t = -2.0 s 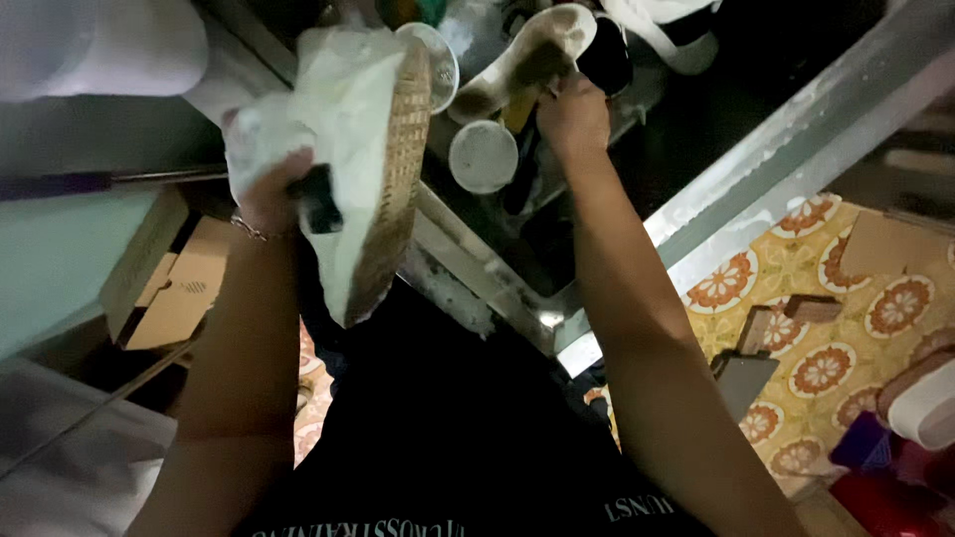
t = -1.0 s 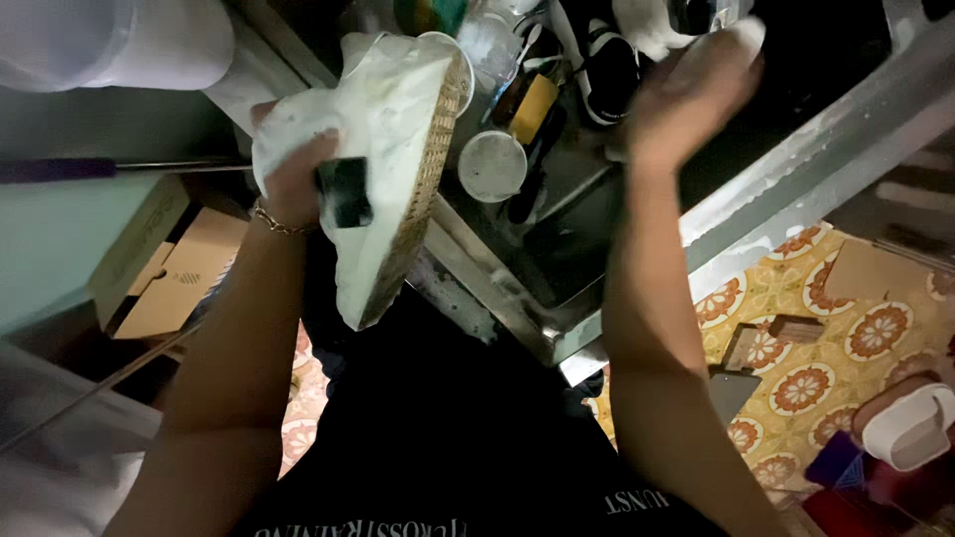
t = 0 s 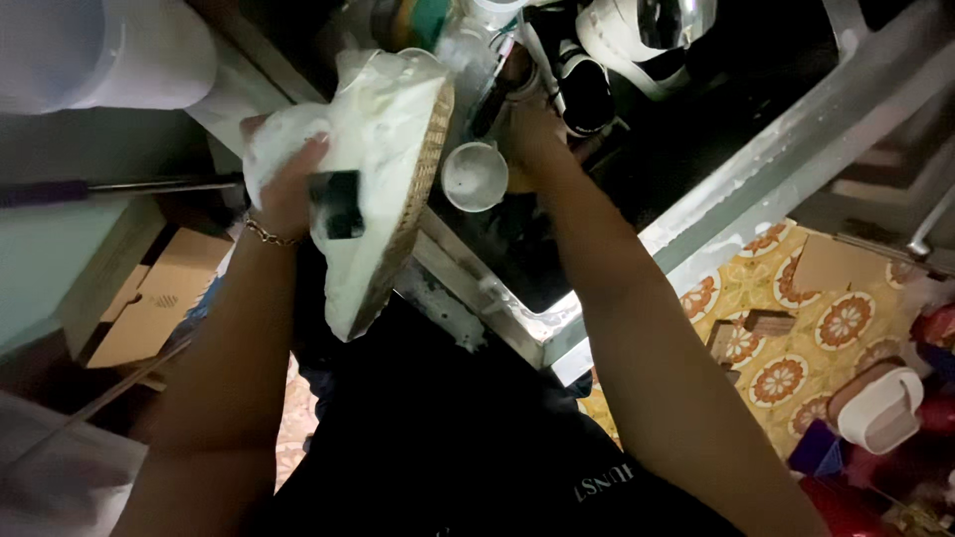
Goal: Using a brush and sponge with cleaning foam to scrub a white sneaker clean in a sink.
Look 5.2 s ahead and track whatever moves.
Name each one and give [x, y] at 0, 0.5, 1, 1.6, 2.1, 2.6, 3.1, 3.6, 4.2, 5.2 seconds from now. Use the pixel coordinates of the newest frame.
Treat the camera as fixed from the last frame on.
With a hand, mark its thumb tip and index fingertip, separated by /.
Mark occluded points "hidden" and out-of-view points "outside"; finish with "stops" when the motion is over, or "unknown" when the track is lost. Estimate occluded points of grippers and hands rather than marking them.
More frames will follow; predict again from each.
foamy white sneaker with black patch: [380, 186] [378, 187] [373, 192] [398, 187] [402, 170] [413, 174] [521, 263] [533, 345] stops
white toothbrush: hidden hidden hidden hidden hidden [594, 133] [596, 259] [588, 303] [572, 330] [587, 321]
left hand: [321, 145]/[281, 129] [324, 160]/[319, 154] [311, 150]/[277, 130] [333, 160]/[317, 137] [368, 177]/[380, 151] [369, 184]/[381, 154] [516, 276]/[499, 198] [512, 360]/[522, 299] [520, 354]/[518, 283] [520, 357]/[521, 291]
right hand: [508, 150]/[530, 101] [619, 113]/[617, 97] [605, 116]/[593, 93] [577, 122]/[572, 95] [583, 114]/[590, 118] [621, 153]/[623, 145] [610, 294]/[604, 277] [582, 323]/[585, 332] [572, 338]/[567, 350] [587, 335]/[587, 347]

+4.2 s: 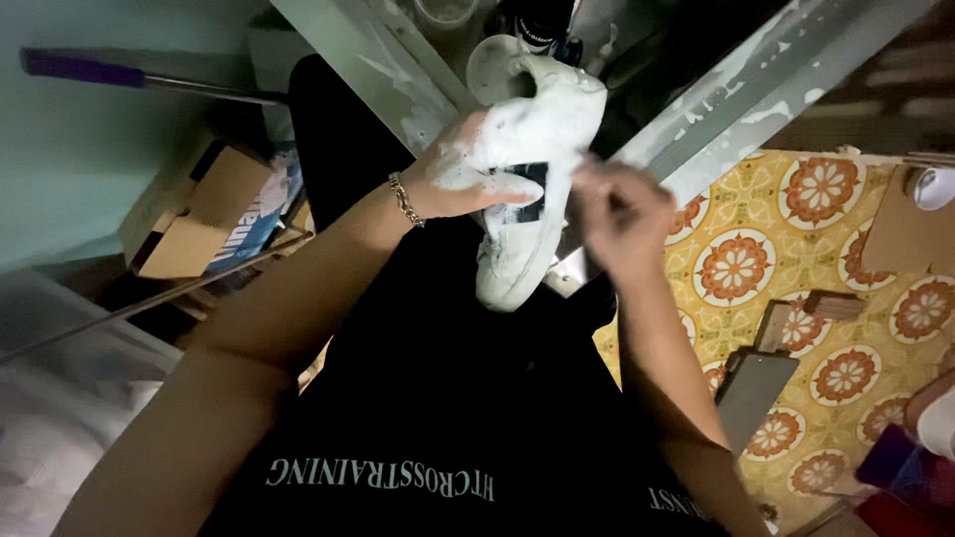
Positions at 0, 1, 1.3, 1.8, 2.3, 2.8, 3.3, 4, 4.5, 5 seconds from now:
white toothbrush: [582, 160] [600, 155] [589, 161] [606, 137] [615, 127] [600, 155] [592, 170] [543, 190] [547, 188] [570, 187]
left hand: [528, 195]/[527, 116] [528, 196]/[528, 118] [532, 200]/[526, 114] [544, 212]/[544, 100] [539, 211]/[533, 103] [525, 227]/[540, 149] [522, 227]/[544, 138] [520, 224]/[539, 137] [524, 225]/[547, 140] [513, 220]/[527, 144]
right hand: [582, 169]/[577, 183] [600, 171]/[600, 188] [600, 170]/[594, 181] [611, 157]/[609, 166] [619, 161]/[609, 175] [597, 177]/[589, 189] [590, 189]/[588, 198] [577, 196]/[571, 204] [578, 193]/[573, 203] [590, 198]/[585, 206]

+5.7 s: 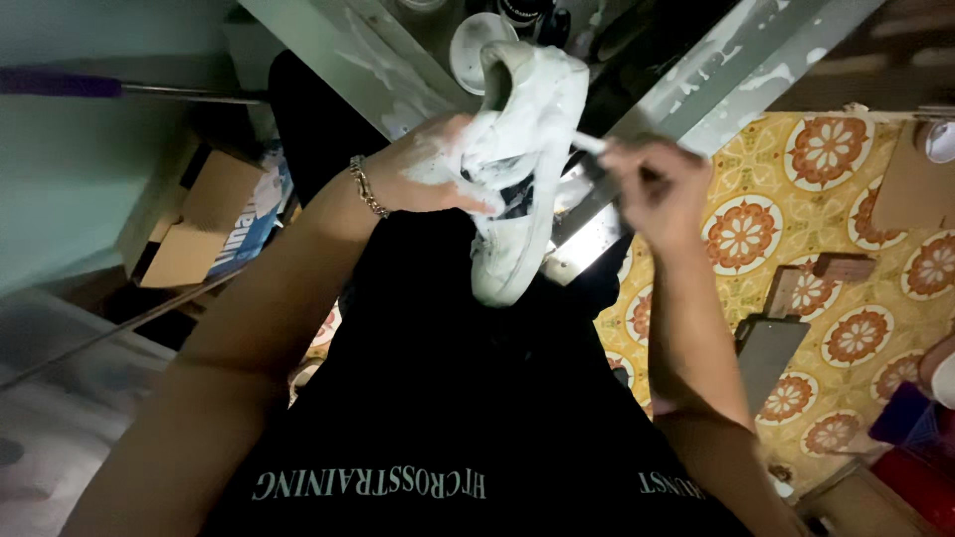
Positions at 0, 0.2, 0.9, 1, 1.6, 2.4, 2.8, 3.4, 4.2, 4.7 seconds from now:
foamy white sneaker with black patch: [524, 169] [523, 170] [511, 138] [491, 89] [481, 130] [497, 147] [498, 151] [500, 148] [535, 144] [531, 140]
white toothbrush: [588, 143] [545, 170] [626, 106] [719, 91] [596, 132] [569, 178] [614, 165] [610, 173] [593, 172] [620, 151]
left hand: [510, 217]/[505, 158] [515, 217]/[507, 161] [429, 121]/[443, 127] [488, 111]/[436, 66] [507, 172]/[502, 168] [493, 180]/[507, 180] [499, 192]/[511, 192] [502, 224]/[512, 218] [506, 148]/[509, 160] [486, 139]/[489, 158]
right hand: [589, 159]/[588, 174] [563, 165]/[567, 179] [646, 133]/[637, 134] [716, 135]/[710, 133] [602, 157]/[605, 166] [589, 198]/[583, 210] [620, 185]/[610, 194] [616, 194]/[613, 209] [592, 185]/[594, 203] [608, 174]/[596, 191]

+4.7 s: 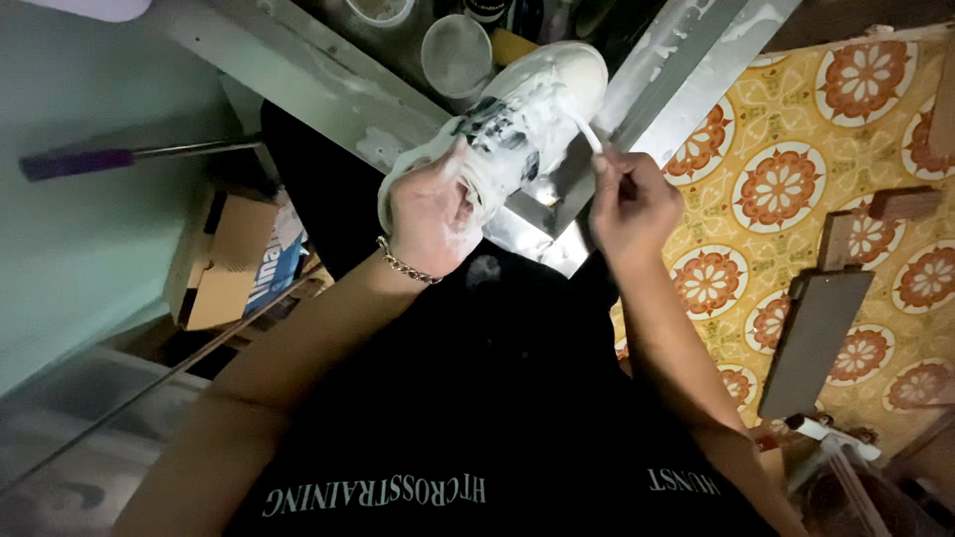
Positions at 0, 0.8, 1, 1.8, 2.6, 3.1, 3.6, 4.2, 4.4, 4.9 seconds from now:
foamy white sneaker with black patch: [500, 139] [497, 135] [495, 135] [504, 136] [501, 144] [505, 148] [502, 147] [500, 153] [499, 161] [463, 165]
white toothbrush: [588, 134] [594, 122] [610, 117] [620, 115] [632, 116] [634, 112] [629, 111] [581, 143] [613, 123] [595, 135]
left hand: [457, 146]/[460, 164] [472, 140]/[461, 164] [478, 145]/[477, 174] [503, 140]/[516, 140] [457, 154]/[481, 145] [463, 150]/[488, 143] [456, 147]/[480, 145] [459, 151]/[483, 153] [455, 161]/[474, 161] [449, 197]/[460, 176]
right hand: [580, 161]/[572, 179] [603, 141]/[604, 151] [626, 143]/[626, 156] [633, 139]/[630, 155] [635, 150]/[634, 177] [639, 142]/[637, 170] [633, 141]/[632, 167] [616, 150]/[614, 179] [627, 146]/[627, 169] [612, 155]/[613, 178]

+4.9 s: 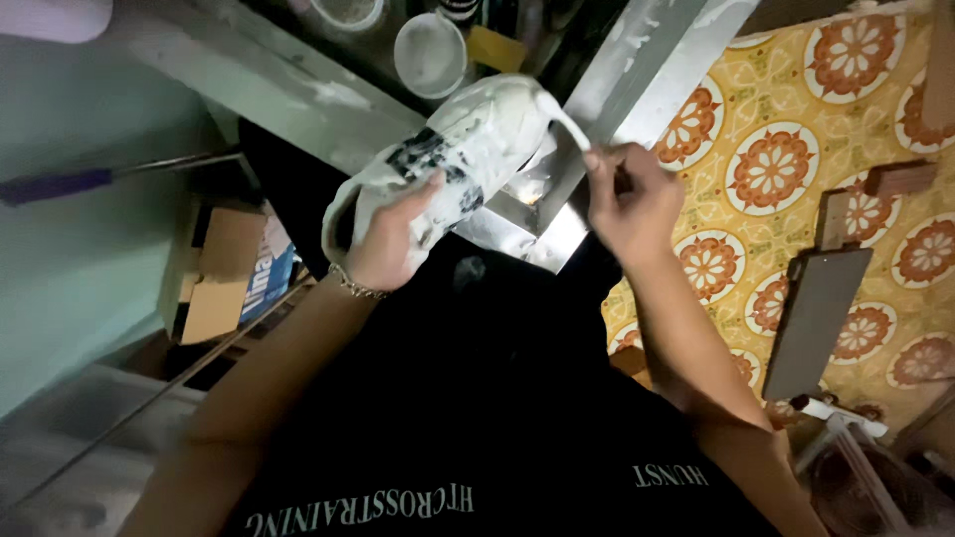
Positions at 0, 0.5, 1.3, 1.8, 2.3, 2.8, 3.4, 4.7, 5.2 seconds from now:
foamy white sneaker with black patch: [445, 167] [442, 166] [446, 162] [442, 167] [450, 162] [425, 146] [447, 107] [469, 107] [467, 108]
white toothbrush: [573, 131] [569, 138] [559, 104] [557, 136] [548, 145] [630, 96] [559, 48] [565, 76] [535, 116]
left hand: [432, 200]/[442, 178] [439, 174]/[453, 165] [436, 177]/[447, 171] [438, 173]/[450, 168] [448, 174]/[459, 165] [428, 149]/[446, 150] [359, 93]/[438, 86] [447, 183]/[451, 165] [442, 178]/[438, 165]
right hand: [591, 151]/[594, 174] [593, 158]/[591, 172] [579, 136]/[574, 148] [573, 165]/[569, 178] [574, 167]/[575, 174] [637, 141]/[630, 148] [568, 98]/[565, 108] [574, 104]/[576, 126] [551, 114]/[555, 136]

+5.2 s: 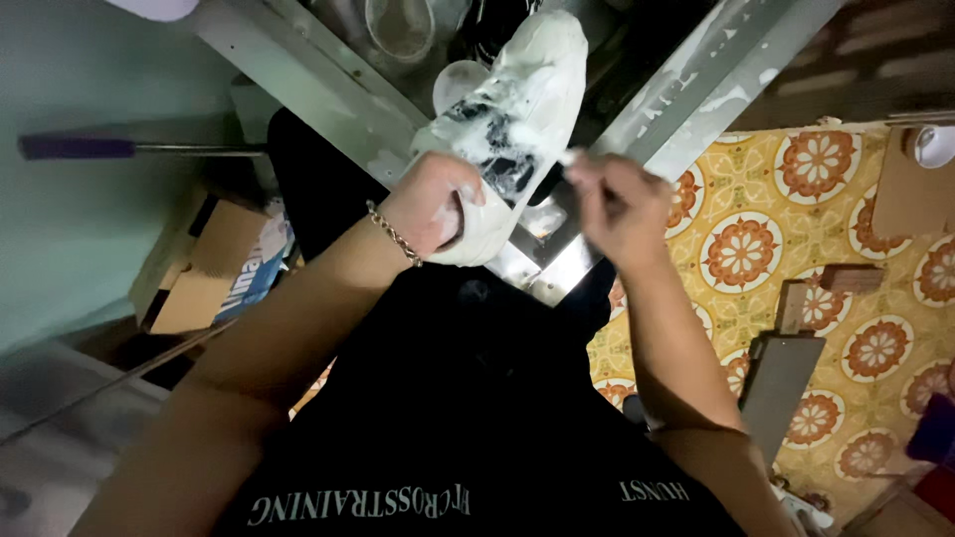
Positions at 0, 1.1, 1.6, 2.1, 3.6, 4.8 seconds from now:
foamy white sneaker with black patch: [501, 142] [479, 137] [479, 136] [497, 137] [487, 130] [491, 152]
white toothbrush: [564, 157] [490, 213] [528, 175] [530, 171] [508, 223] [560, 203]
left hand: [468, 198]/[466, 187] [461, 96]/[481, 82] [478, 100]/[489, 91] [498, 99]/[511, 78] [465, 83]/[482, 76] [518, 229]/[502, 179]
right hand: [578, 157]/[579, 176] [534, 216]/[521, 226] [541, 197]/[546, 211] [544, 203]/[537, 207] [533, 226]/[531, 234] [559, 215]/[562, 230]

